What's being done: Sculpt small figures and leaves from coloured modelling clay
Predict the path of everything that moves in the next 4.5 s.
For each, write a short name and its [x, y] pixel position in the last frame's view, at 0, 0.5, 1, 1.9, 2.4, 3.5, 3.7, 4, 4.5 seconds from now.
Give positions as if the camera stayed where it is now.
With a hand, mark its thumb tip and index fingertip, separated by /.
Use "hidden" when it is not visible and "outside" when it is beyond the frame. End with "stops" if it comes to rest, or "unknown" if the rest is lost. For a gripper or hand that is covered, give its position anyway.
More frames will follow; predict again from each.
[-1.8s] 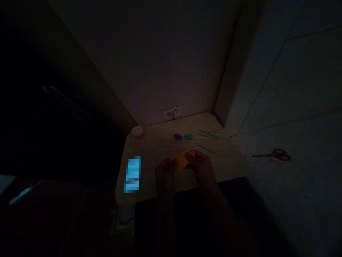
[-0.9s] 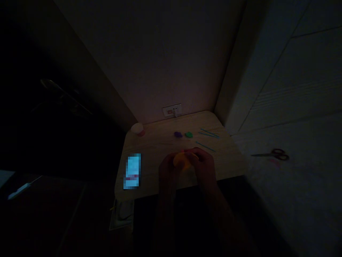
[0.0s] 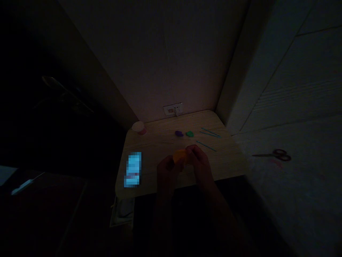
orange modelling clay: [181, 156] [176, 156] [174, 157] [174, 166] [182, 162] [181, 169] [180, 168] [178, 172] [179, 172]
left hand: [186, 158]/[182, 161] [176, 157]/[175, 161] [171, 156]/[172, 160] [179, 160]/[171, 158] [183, 159]/[180, 163] [175, 156]/[177, 165] [174, 157]/[175, 171] [171, 156]/[174, 170] unknown
right hand: [187, 149]/[187, 155] [175, 162]/[178, 163] [176, 163]/[181, 169] [176, 163]/[179, 164] [179, 157]/[183, 160] [181, 158]/[182, 165] [179, 160]/[181, 168] [179, 159]/[185, 170] [185, 153]/[184, 165]

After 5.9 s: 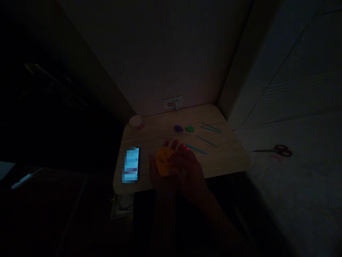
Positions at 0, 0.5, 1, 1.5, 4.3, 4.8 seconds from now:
orange modelling clay: [166, 161] [167, 169] [161, 177] [165, 153] hidden hidden
left hand: [152, 152]/[168, 142] [154, 154]/[163, 158] [142, 155]/[154, 173] [140, 156]/[158, 151] unknown
right hand: [171, 167]/[169, 161] [185, 157]/[178, 148] [182, 159]/[175, 153] [180, 163]/[174, 150] [179, 171]/[175, 141] [217, 168]/[211, 152]

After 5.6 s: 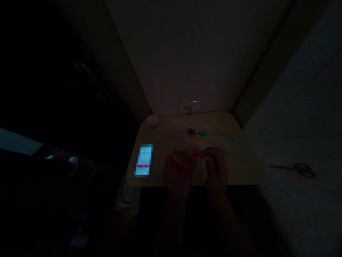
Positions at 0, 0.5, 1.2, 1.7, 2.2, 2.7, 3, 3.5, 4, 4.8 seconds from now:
orange modelling clay: [180, 160] [184, 165] [187, 170] [182, 166] [179, 166] [177, 166] [177, 165] [175, 170] [178, 167] [207, 165]
left hand: [171, 151]/[180, 159] [186, 162]/[185, 153] [178, 152]/[189, 156] [176, 153]/[182, 161] [165, 153]/[168, 174] [169, 152]/[175, 165] [172, 152]/[178, 165] [170, 152]/[176, 168] [170, 154]/[179, 149] [174, 154]/[182, 149]
right hand: [209, 157]/[201, 157] [184, 177]/[182, 152] [191, 174]/[183, 161] [190, 181]/[185, 158] [193, 180]/[189, 166] [195, 177]/[191, 164] [195, 173]/[192, 164] [192, 173]/[188, 166] [176, 186]/[179, 160] [212, 157]/[206, 156]

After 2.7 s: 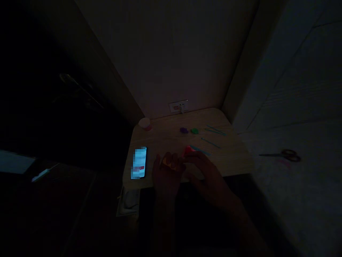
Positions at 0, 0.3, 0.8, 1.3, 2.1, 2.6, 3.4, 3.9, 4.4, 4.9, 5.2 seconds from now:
orange modelling clay: [169, 165] [169, 164] [167, 169] [169, 166] [196, 160] [197, 165] [205, 159] [198, 163] [201, 163] [199, 168] [197, 170]
left hand: [160, 152]/[167, 164] [163, 152]/[170, 163] [161, 152]/[167, 167] [161, 154]/[171, 149] [164, 154]/[174, 148] [168, 154]/[177, 154] [176, 156]/[181, 157] [177, 157]/[182, 158] [199, 168]/[198, 158] [200, 177]/[195, 167] [202, 178]/[192, 171]
right hand: [186, 173]/[181, 161] [186, 169]/[181, 161] [183, 170]/[178, 163] [168, 183]/[168, 158] [200, 152]/[195, 152] [201, 151]/[197, 157] [205, 149]/[209, 167] [197, 153]/[199, 142] [201, 155]/[201, 140] [201, 149]/[188, 150] [205, 152]/[183, 155]

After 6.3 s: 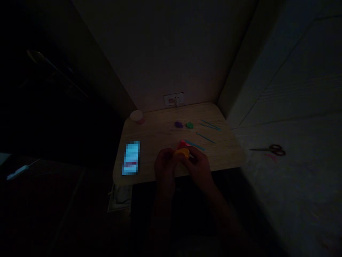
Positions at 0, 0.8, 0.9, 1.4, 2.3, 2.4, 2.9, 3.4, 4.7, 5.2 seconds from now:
orange modelling clay: [182, 153] [184, 156] [183, 156] [183, 162] [187, 156] [188, 155] [183, 152] [182, 153] [178, 162] [180, 164]
left hand: [179, 154]/[172, 152] [182, 153]/[179, 154] [181, 153]/[177, 154] [181, 154]/[175, 161] [191, 162]/[186, 156] [190, 161]/[186, 159] [181, 156]/[177, 160] [180, 155]/[177, 157] [180, 156]/[176, 157] [180, 157]/[173, 161]
right hand: [178, 155]/[178, 152] [179, 153]/[184, 160] [179, 153]/[182, 159] [180, 155]/[181, 154] [185, 154]/[185, 155] [186, 153]/[187, 157] [182, 156]/[181, 148] [177, 161]/[180, 156] [178, 162]/[179, 161] [179, 161]/[185, 165]

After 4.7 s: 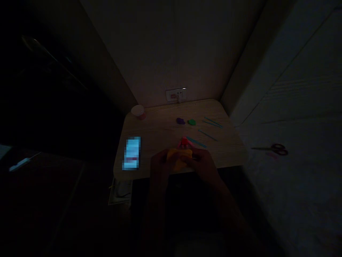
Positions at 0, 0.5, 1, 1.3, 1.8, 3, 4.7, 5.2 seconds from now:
orange modelling clay: [180, 158] [181, 160] [181, 161] [181, 158] [182, 161] [184, 163] [183, 167] [183, 161]
left hand: [181, 153]/[177, 154] [181, 154]/[174, 157] [183, 155]/[179, 154] [185, 156]/[179, 151] [182, 157]/[174, 150] [180, 154]/[173, 159] unknown
right hand: [179, 158]/[180, 158] [181, 158]/[186, 162] [178, 164]/[181, 158] [181, 156]/[184, 159] [183, 156]/[193, 160] [186, 152]/[196, 159] [185, 152]/[188, 153] [185, 152]/[184, 151]

